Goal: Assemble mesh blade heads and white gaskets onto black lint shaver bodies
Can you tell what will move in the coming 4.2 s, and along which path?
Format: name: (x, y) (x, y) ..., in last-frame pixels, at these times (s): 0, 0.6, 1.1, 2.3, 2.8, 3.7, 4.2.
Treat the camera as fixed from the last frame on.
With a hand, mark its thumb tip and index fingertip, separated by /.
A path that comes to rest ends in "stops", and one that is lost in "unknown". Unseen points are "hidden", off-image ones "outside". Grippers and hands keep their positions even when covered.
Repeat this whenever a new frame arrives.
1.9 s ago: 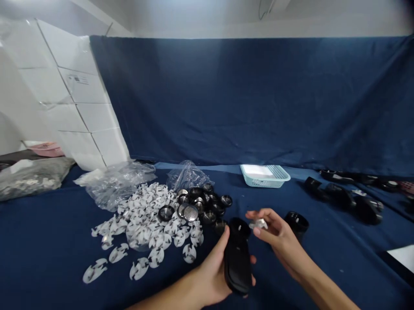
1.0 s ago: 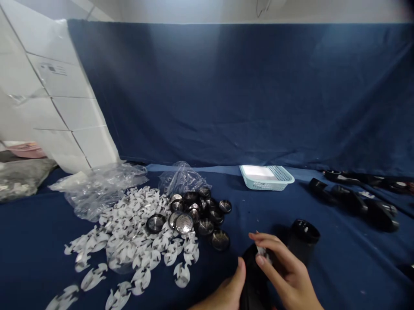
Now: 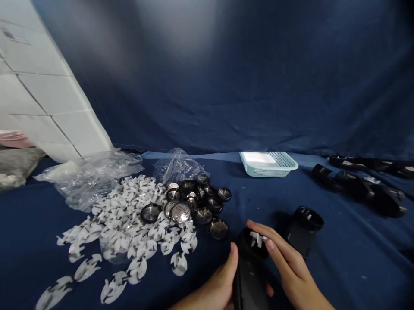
white plastic blade insert: (257, 239) (251, 237) (248, 236) (264, 251) (264, 250) (266, 251) (268, 256)
left hand: (228, 239)/(268, 292) (227, 238)/(265, 290) (237, 239)/(263, 254) (243, 245)/(269, 276) (246, 256)/(261, 260) (247, 261)/(253, 243) (250, 264)/(254, 245)
right hand: (266, 244)/(252, 228) (258, 246)/(246, 227) (256, 254)/(246, 228) (276, 257)/(269, 250) (273, 257)/(269, 248) (275, 260)/(273, 252) (286, 261)/(272, 257)

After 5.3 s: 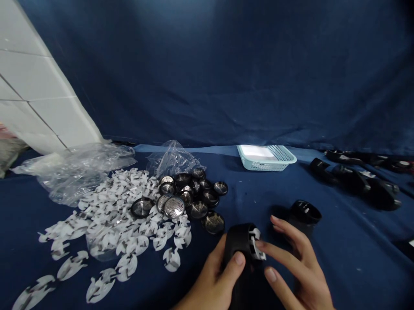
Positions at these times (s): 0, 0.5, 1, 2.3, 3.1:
black lint shaver body: (246, 269) (246, 269) (245, 267) (241, 261) (238, 265)
white plastic blade insert: (257, 245) (258, 246) (257, 244) (252, 236) (247, 233)
left hand: (241, 252)/(244, 232) (242, 251)/(244, 231) (241, 253)/(245, 238) (240, 247)/(241, 230) (234, 238)/(238, 229)
right hand: (271, 267)/(260, 247) (279, 262)/(264, 240) (283, 255)/(265, 250) (266, 253)/(255, 228) (271, 260)/(256, 240)

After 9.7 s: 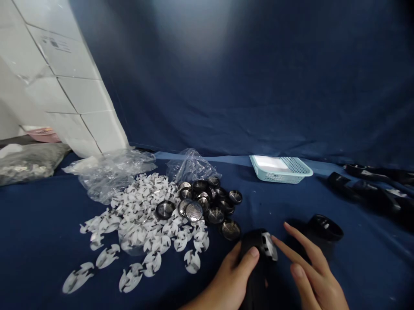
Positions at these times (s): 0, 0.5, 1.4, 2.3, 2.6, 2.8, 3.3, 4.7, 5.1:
black lint shaver body: (258, 270) (257, 269) (254, 266) (257, 268) (256, 268) (255, 267) (258, 271) hidden (249, 270)
white plastic blade insert: (270, 246) (269, 245) (264, 238) (269, 244) (266, 242) (265, 240) (271, 247) hidden (256, 239)
round metal mesh head with black rim: (194, 211) (194, 211) (194, 211) (194, 211) (194, 211) (194, 211) (194, 211) (194, 211) (192, 200)
left hand: (256, 246)/(261, 243) (256, 245)/(263, 243) (251, 241)/(259, 243) (255, 245)/(260, 242) (254, 244)/(259, 237) (253, 244)/(258, 235) (257, 246)/(264, 242) unknown
right hand: (292, 267)/(277, 240) (288, 267)/(274, 240) (294, 264)/(270, 250) (288, 269)/(274, 239) (288, 277)/(272, 244) (283, 271)/(270, 240) (290, 265)/(276, 245) (206, 234)/(197, 223) (193, 209)/(184, 188)

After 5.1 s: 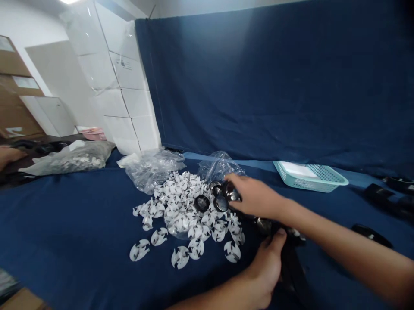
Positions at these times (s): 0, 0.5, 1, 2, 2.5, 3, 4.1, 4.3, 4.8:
black lint shaver body: (291, 262) (289, 253) (292, 255) (287, 246) (287, 248) (287, 250) (290, 255) stops
white plastic blade insert: (296, 234) (297, 226) hidden hidden hidden hidden hidden hidden hidden
round metal mesh head with black rim: (232, 193) (311, 221) (306, 233) (299, 228) (298, 229) (302, 230) (305, 234) (304, 231) (304, 231)
left hand: (278, 230)/(289, 236) (282, 226)/(290, 236) (293, 230)/(292, 231) (287, 226)/(287, 234) (282, 223)/(289, 236) (285, 226)/(289, 236) (289, 227)/(288, 233) (291, 229)/(291, 234) (292, 231)/(291, 234)
right hand: (236, 200)/(226, 181) (318, 233)/(306, 204) (320, 248)/(301, 219) (301, 230)/(302, 227) (310, 219)/(307, 230) (311, 242)/(291, 213) (317, 246)/(296, 224) (310, 244)/(294, 219) (312, 243)/(293, 211)

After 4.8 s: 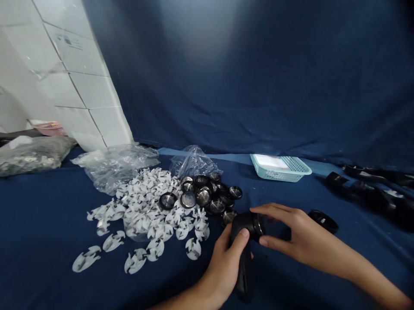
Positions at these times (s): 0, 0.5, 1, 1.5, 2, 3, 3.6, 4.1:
black lint shaver body: (245, 251) (244, 250) (245, 249) (245, 244) (243, 241) (243, 241) (260, 250) (257, 239)
round metal mesh head with black rim: (259, 226) (257, 225) (257, 223) (260, 226) (256, 222) (256, 223) (285, 239) (278, 228)
left hand: (246, 227)/(249, 229) (244, 226)/(247, 229) (245, 226)/(247, 227) (248, 236)/(242, 217) (242, 231)/(239, 215) (243, 234)/(237, 215) (271, 270)/(246, 218) (265, 256)/(244, 214)
right hand: (261, 238)/(249, 207) (262, 231)/(250, 207) (258, 233)/(248, 205) (258, 221)/(249, 204) (262, 225)/(250, 207) (263, 224)/(249, 201) (283, 245)/(269, 219) (279, 219)/(264, 217)

